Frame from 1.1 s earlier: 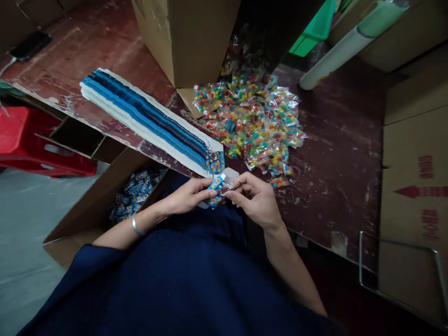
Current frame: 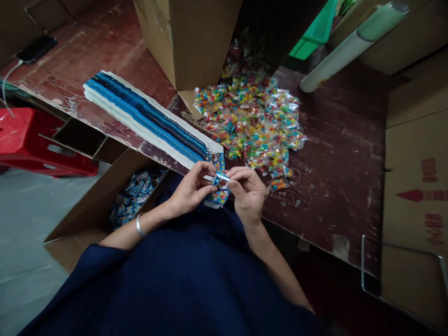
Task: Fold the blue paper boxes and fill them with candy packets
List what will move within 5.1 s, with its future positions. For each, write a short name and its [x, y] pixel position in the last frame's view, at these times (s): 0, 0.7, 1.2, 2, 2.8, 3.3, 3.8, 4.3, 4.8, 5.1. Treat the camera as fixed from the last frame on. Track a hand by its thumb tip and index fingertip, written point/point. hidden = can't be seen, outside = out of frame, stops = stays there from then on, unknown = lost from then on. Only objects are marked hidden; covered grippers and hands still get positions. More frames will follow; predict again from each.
blue paper box: [219, 190] [215, 195] [193, 210] [227, 187] [220, 188] [215, 190] [142, 156] hidden hidden hidden
blue paper box: [216, 160] [216, 160] [216, 160] [216, 160] [216, 160] [216, 160] [216, 160] [218, 169] [217, 195] [218, 184]
left hand: [222, 187]/[214, 174] [219, 190]/[221, 176] [191, 206]/[198, 188] [228, 195]/[224, 180] [221, 192]/[218, 172] [217, 189]/[216, 174] [148, 166]/[146, 150] [212, 171]/[212, 179] [222, 205]/[231, 190] [227, 191]/[226, 190]
right hand: [226, 178]/[231, 179] [227, 179]/[225, 188] [278, 181]/[289, 183] [235, 181]/[236, 178] [225, 177]/[229, 177] [228, 179]/[224, 178] [220, 183]/[221, 168] [228, 185]/[222, 182] [218, 199]/[223, 185] [226, 188]/[235, 177]

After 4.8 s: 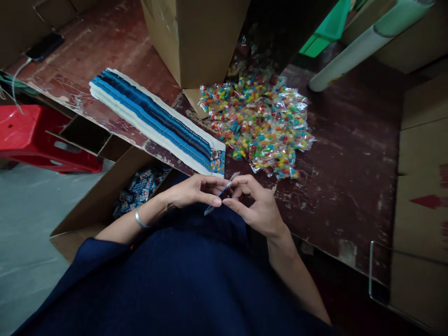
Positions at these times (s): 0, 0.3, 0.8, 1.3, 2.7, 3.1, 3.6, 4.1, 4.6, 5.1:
blue paper box: [221, 195] [222, 184] [227, 181] [220, 192] [207, 189] [235, 187] [232, 182] [228, 189] [225, 188] [170, 174]
clear candy packet: hidden hidden hidden [285, 172] [303, 173] [244, 177] hidden hidden hidden hidden
left hand: [226, 206]/[235, 190] [231, 191]/[230, 190] [229, 191]/[223, 165] [223, 191]/[218, 172] [207, 195]/[207, 191] [236, 195]/[229, 184] [233, 189]/[229, 166] [234, 191]/[223, 172] [225, 191]/[228, 165] [174, 179]/[182, 170]
right hand: [221, 199]/[227, 185] [230, 188]/[239, 177] [231, 177]/[238, 165] [229, 177]/[236, 176] [312, 171]/[310, 171] [255, 176]/[253, 177] [243, 180]/[239, 171] [234, 179]/[239, 176] [231, 172]/[234, 175] [215, 183]/[218, 166]

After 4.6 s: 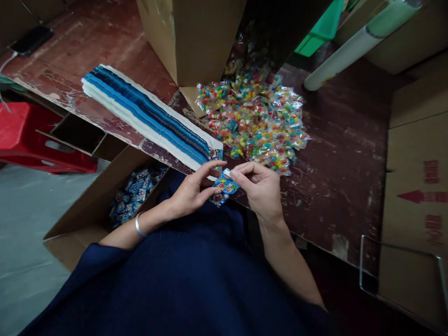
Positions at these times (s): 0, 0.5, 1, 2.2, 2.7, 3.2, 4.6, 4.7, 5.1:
blue paper box: [223, 188] [168, 174] hidden hidden hidden hidden hidden hidden hidden
blue paper box: [216, 155] [216, 155] [212, 166] [214, 186] [218, 172] [216, 187] [199, 210] [195, 212] [226, 182]
clear candy packet: hidden hidden hidden hidden hidden hidden [260, 161] [261, 160] [273, 171]
left hand: [224, 190]/[226, 165] [172, 179]/[180, 170] [207, 178]/[202, 181] [219, 195]/[224, 184] [220, 179]/[210, 159] [220, 186]/[215, 173] [190, 205]/[199, 190] [186, 207]/[197, 198] [218, 190]/[220, 180]
right hand: [230, 171]/[233, 174] [213, 183]/[216, 166] [216, 179]/[216, 169] [213, 196]/[226, 187] [221, 176]/[229, 168] [227, 175]/[232, 175] [269, 154]/[276, 156] [271, 152]/[275, 157] [285, 166]/[288, 166]

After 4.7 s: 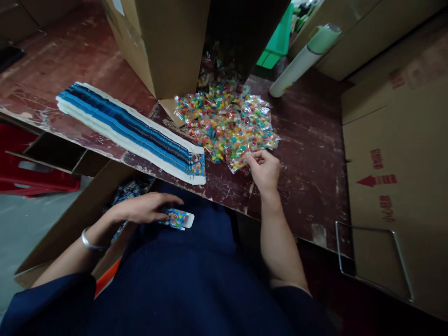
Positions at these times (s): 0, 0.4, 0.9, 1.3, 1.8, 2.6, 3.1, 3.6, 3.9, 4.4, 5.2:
blue paper box: [178, 219] [205, 188] [210, 186] [208, 191] [203, 191] hidden hidden hidden hidden hidden hidden
blue paper box: [197, 164] [197, 164] [197, 164] [197, 164] [197, 164] [197, 164] [190, 170] [185, 184] [188, 198] [194, 185] [187, 196]
clear candy packet: [240, 162] [247, 173] hidden hidden hidden hidden hidden hidden hidden hidden hidden
left hand: [172, 216]/[182, 205] [201, 195]/[203, 185] [209, 194]/[204, 175] [213, 196]/[205, 180] [203, 197]/[201, 174] [168, 187]/[170, 183] [188, 189]/[187, 188] [195, 178]/[200, 172] [201, 198]/[207, 194] [200, 187]/[194, 168] [196, 194]/[193, 177]
right hand: [247, 155]/[251, 159] [256, 167]/[259, 167] [219, 182]/[218, 176] [213, 183]/[215, 181] [206, 178]/[210, 179] [199, 182]/[197, 176] [198, 180]/[197, 176] [198, 204]/[199, 183] [198, 200]/[206, 192] [205, 180]/[210, 170] [198, 180]/[204, 182]

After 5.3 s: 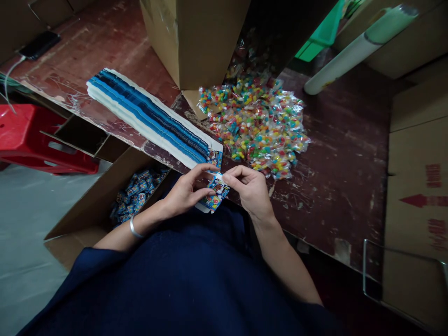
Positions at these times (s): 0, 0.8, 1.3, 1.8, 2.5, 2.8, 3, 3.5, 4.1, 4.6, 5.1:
blue paper box: [214, 193] [193, 210] [223, 182] [222, 184] [227, 187] [225, 193] [221, 192] [216, 188] hidden hidden hidden
blue paper box: [215, 159] [215, 159] [215, 159] [215, 159] [215, 159] [215, 159] [215, 159] [215, 159] [215, 159] [216, 166] [211, 173]
clear candy packet: hidden [260, 163] [246, 173] [229, 179] hidden hidden hidden hidden hidden hidden hidden
left hand: [217, 192]/[218, 171] [184, 207]/[195, 197] [217, 190]/[213, 182] [221, 194]/[217, 181] [227, 194]/[224, 174] [228, 194]/[220, 178] [224, 192]/[212, 172] [220, 190]/[221, 170] [182, 174]/[182, 171] [208, 177]/[203, 176] [212, 170]/[216, 167]
right hand: [221, 174]/[226, 180] [259, 158]/[256, 161] [259, 173]/[257, 177] [233, 175]/[232, 181] [224, 183]/[225, 179] [225, 181]/[231, 171] [223, 177]/[227, 180] [222, 171]/[221, 179] [217, 179]/[214, 178] [214, 175]/[212, 169] [214, 200]/[213, 188]

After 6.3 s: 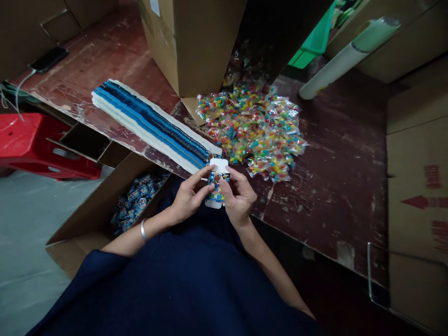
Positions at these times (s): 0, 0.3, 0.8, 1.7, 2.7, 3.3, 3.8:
blue paper box: [218, 183] [216, 188] [213, 191] [190, 211] [222, 180] [218, 192] [217, 193]
left hand: [215, 187]/[215, 168] [218, 189]/[213, 176] [211, 191]/[213, 172] [185, 210]/[194, 203] [222, 190]/[217, 166] [223, 194]/[213, 173] [217, 193]/[220, 177]
right hand: [222, 180]/[225, 170] [224, 178]/[229, 177] [218, 175]/[223, 178] [244, 149]/[245, 146] [233, 175]/[232, 164] [223, 179]/[226, 182] [224, 176]/[223, 186]

